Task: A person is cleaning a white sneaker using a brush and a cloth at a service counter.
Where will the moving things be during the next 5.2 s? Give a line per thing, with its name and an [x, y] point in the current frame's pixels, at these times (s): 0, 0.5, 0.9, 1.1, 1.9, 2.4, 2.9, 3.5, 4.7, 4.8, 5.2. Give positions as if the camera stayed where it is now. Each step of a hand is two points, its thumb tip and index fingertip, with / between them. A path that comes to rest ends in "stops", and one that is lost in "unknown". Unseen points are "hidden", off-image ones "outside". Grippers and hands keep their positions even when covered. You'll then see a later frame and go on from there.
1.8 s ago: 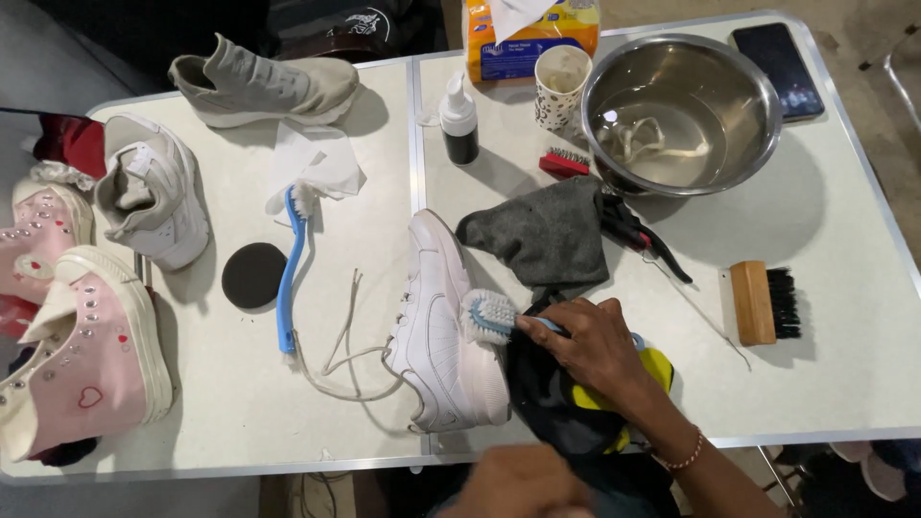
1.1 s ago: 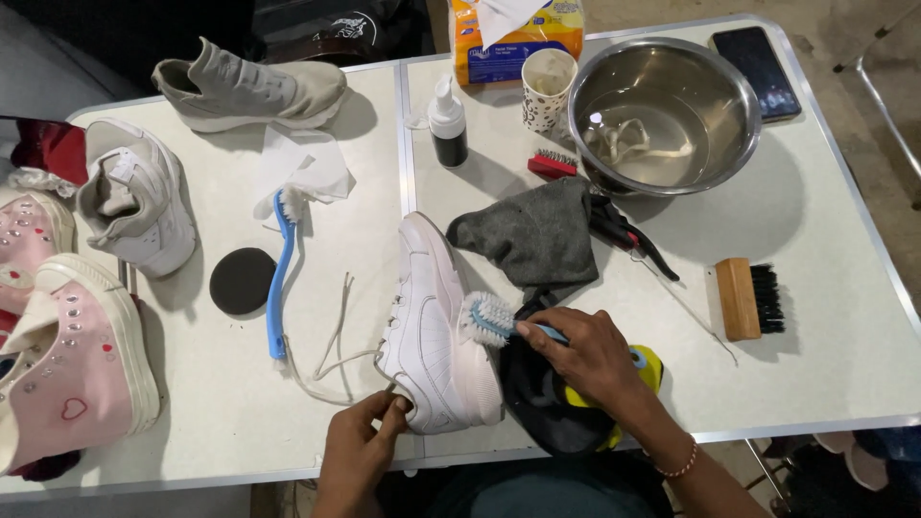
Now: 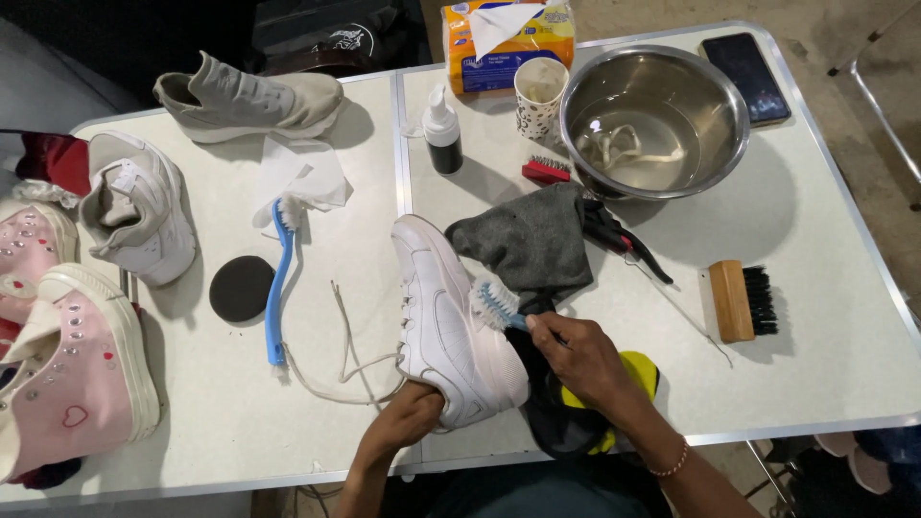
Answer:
light blue scrub brush with white bristles: [521, 321] [521, 305] [527, 310] [515, 285] [520, 314] [515, 314] [515, 318] [526, 293] [500, 280] [500, 259] [512, 283]
left hand: [437, 399]/[430, 409] [445, 396]/[463, 390] [435, 391]/[448, 371] [438, 397]/[445, 329] [435, 394]/[451, 342] [433, 397]/[444, 342] [432, 397]/[445, 348] [434, 399]/[447, 346] [435, 411]/[455, 386] [445, 410]/[462, 369] [441, 412]/[461, 371]
right hand: [531, 324]/[536, 348] [529, 310]/[526, 299] [537, 314]/[538, 308] [524, 291]/[524, 281] [549, 330]/[527, 312] [519, 313]/[520, 311] [517, 323]/[514, 317] [523, 296]/[539, 290] [504, 286]/[508, 276] [501, 264]/[509, 256] [537, 288]/[509, 277]

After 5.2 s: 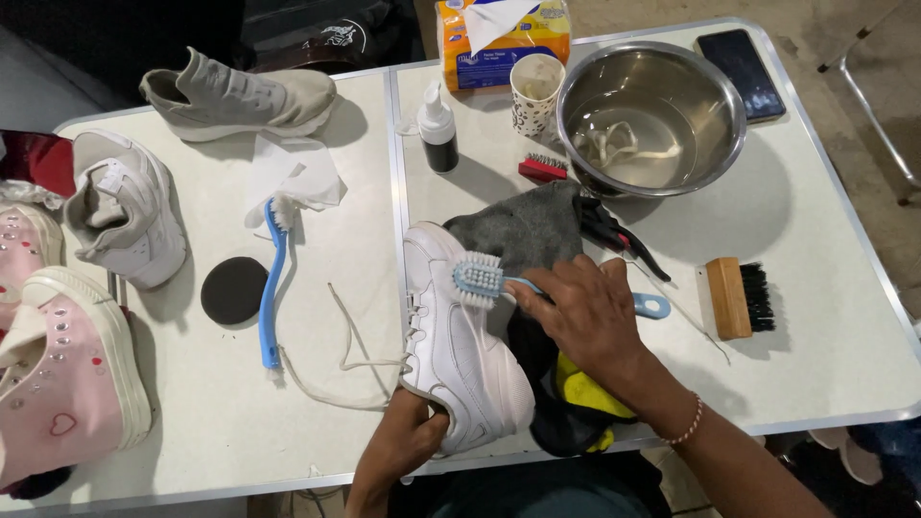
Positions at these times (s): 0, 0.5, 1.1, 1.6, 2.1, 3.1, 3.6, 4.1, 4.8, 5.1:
light blue scrub brush with white bristles: [514, 285] [510, 277] [516, 285] [507, 272] [502, 265] [497, 268] [493, 274] [483, 280] [458, 260] [461, 265]
left hand: [443, 416]/[462, 374] [440, 421]/[463, 389] [438, 422]/[460, 382] [442, 419]/[462, 380] [444, 421]/[461, 383] [442, 418]/[464, 384] [448, 412]/[467, 394] [451, 410]/[451, 410] [452, 412]/[449, 416] [454, 414]/[468, 402]
right hand: [540, 289]/[511, 278] [511, 284]/[524, 283] [522, 289]/[526, 288] [510, 275]/[522, 284] [507, 266]/[513, 275] [494, 277]/[515, 281] [492, 281]/[516, 282] [477, 291]/[496, 288] [449, 270]/[475, 268] [449, 275]/[478, 280]

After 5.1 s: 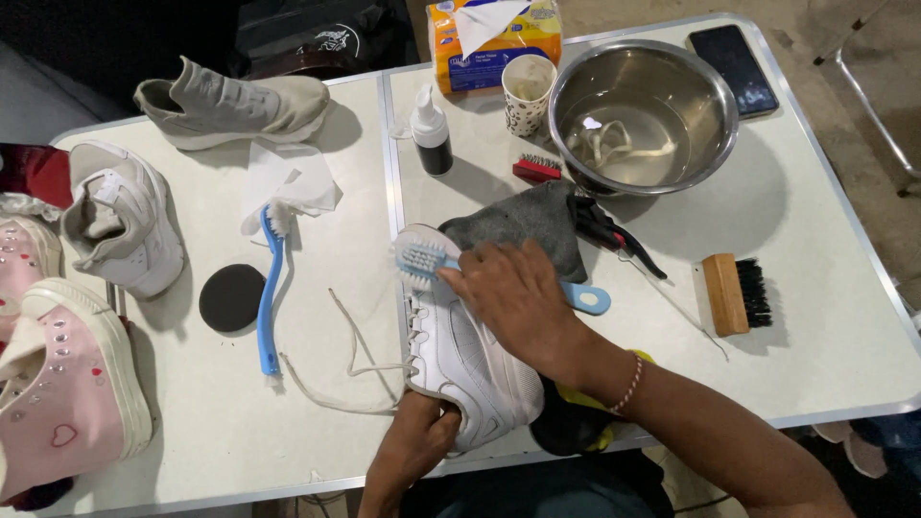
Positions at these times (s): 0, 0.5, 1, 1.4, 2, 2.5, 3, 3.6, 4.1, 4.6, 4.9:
light blue scrub brush with white bristles: [455, 266] [447, 263] [457, 266] [448, 254] [455, 329] [464, 320] [472, 290] [470, 339] [471, 319] [476, 327] [483, 324]
left hand: [451, 415]/[465, 403] [453, 411]/[463, 398] [450, 413]/[442, 418] [450, 414]/[439, 416] [447, 413]/[455, 408] [447, 415]/[461, 404] [444, 418]/[442, 419] [443, 419]/[461, 396] [444, 419]/[447, 421] [444, 416]/[465, 388] [445, 420]/[454, 412]
right hand: [443, 277]/[472, 281] [433, 270]/[463, 272] [444, 277]/[472, 275] [432, 264]/[462, 261] [447, 340]/[482, 339] [521, 327]/[460, 316] [467, 297]/[502, 305] [503, 335]/[464, 336] [470, 323]/[489, 334] [478, 336]/[491, 340] [481, 327]/[497, 332]

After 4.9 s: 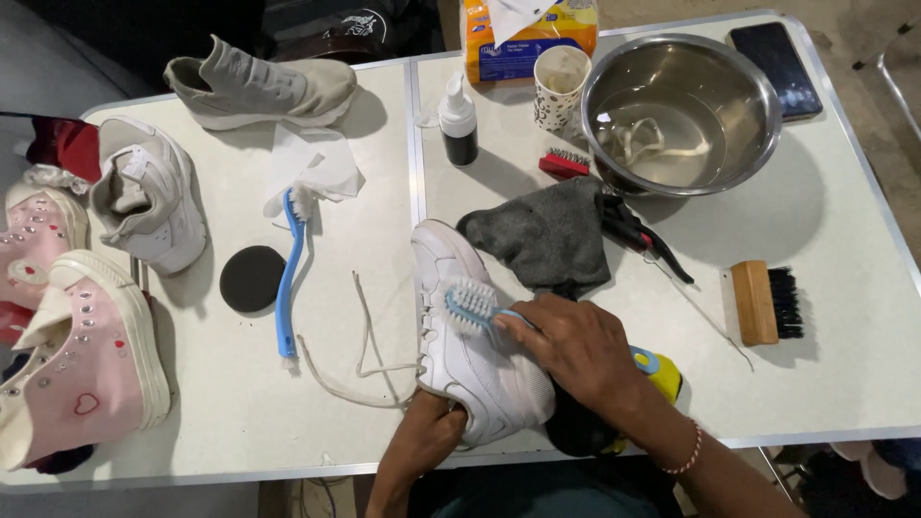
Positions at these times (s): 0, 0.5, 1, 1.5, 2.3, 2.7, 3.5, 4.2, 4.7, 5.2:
white leather sneaker with loose laces: [472, 338] [464, 334] [454, 329] [455, 326] [457, 326] [460, 335] [458, 330] [467, 322] [472, 319] [470, 315]
light blue scrub brush with white bristles: [504, 317] [497, 331] [498, 348] [501, 348] [486, 360] [490, 310] [490, 297] [486, 292] [483, 274] [472, 308]
left hand: [459, 411]/[468, 404] [457, 405]/[479, 378] [455, 405]/[481, 370] [460, 401]/[479, 381] [459, 403]/[478, 383] [453, 412]/[456, 400] [444, 401]/[449, 376] [446, 381]/[451, 358] stops
right hand: [503, 321]/[517, 326] [514, 345]/[495, 329] [500, 359]/[510, 353] [548, 358]/[491, 341] [519, 368]/[484, 359] [493, 316]/[502, 310] [489, 298]/[508, 295] [483, 297]/[501, 287] [475, 279]/[499, 272] [465, 314]/[490, 306]

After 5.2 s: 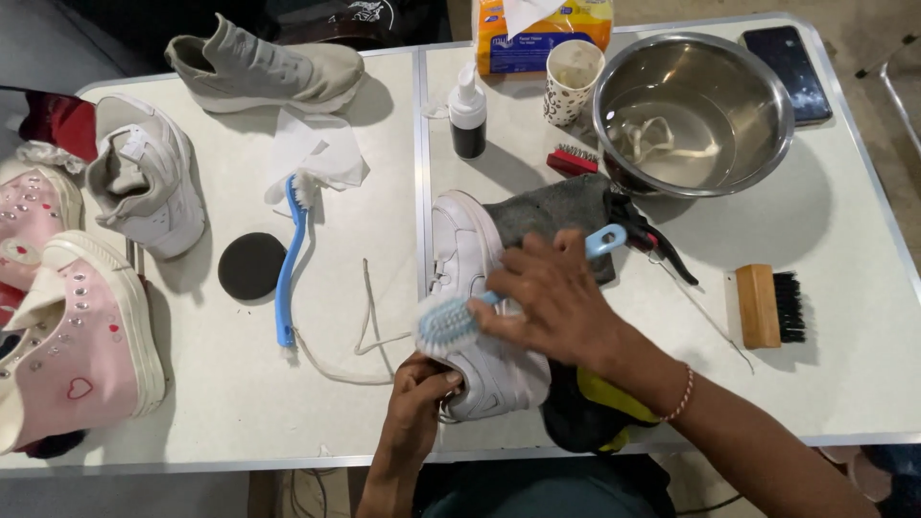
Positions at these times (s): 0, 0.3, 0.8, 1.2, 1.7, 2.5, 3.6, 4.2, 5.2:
light blue scrub brush with white bristles: [484, 305] [495, 279] [472, 327] [514, 229] [534, 234] [533, 245] [522, 238] [513, 227] [498, 238]
left hand: [456, 375]/[459, 356] [461, 377]/[455, 377] [456, 377]/[449, 344] [464, 376]/[467, 336] [461, 373]/[461, 339] [462, 369]/[468, 341] [462, 375]/[467, 345] stops
right hand: [478, 311]/[500, 303] [485, 283]/[507, 284] [465, 331]/[493, 316] [509, 229]/[527, 228] [532, 239]/[548, 236] [524, 245]/[556, 276] [514, 239]/[547, 266] [501, 220]/[535, 254] [481, 239]/[514, 261]

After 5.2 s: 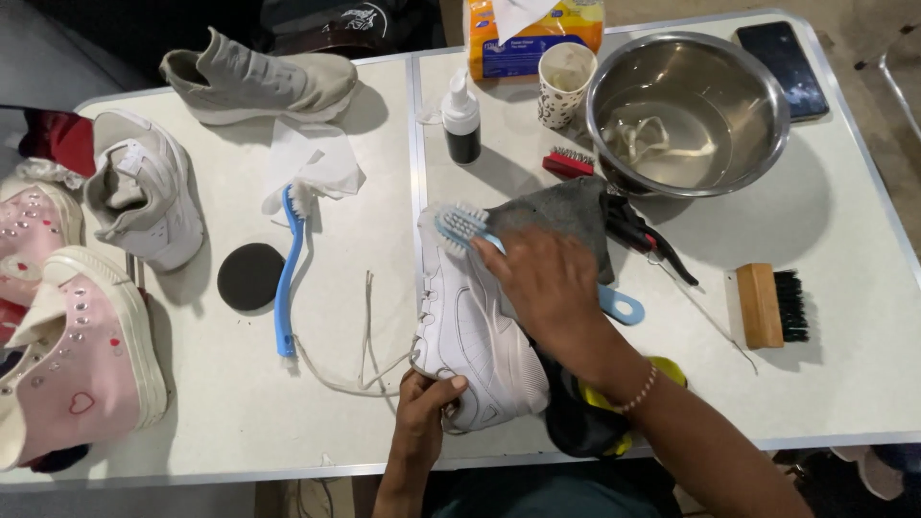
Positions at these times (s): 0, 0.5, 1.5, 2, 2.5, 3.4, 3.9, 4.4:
white leather sneaker with loose laces: [471, 325] [473, 326] [471, 325] [471, 319] [468, 315] [476, 317] [469, 314] [448, 269]
light blue scrub brush with white bristles: [494, 243] [497, 250] [515, 261] [526, 300] [542, 331] [559, 344] [556, 339] [529, 298]
left hand: [463, 381]/[467, 357] [466, 379]/[470, 361] [462, 381]/[470, 360] [465, 377]/[472, 361] [477, 369]/[475, 339] [491, 374]/[481, 325] [480, 367]/[461, 338] [468, 314]/[460, 275]
right hand: [476, 244]/[510, 266] [487, 251]/[523, 281] [508, 265]/[540, 294] [514, 307]/[550, 332] [543, 345]/[574, 362] [558, 363]/[591, 382] [554, 350]/[587, 368] [525, 297]/[564, 330]

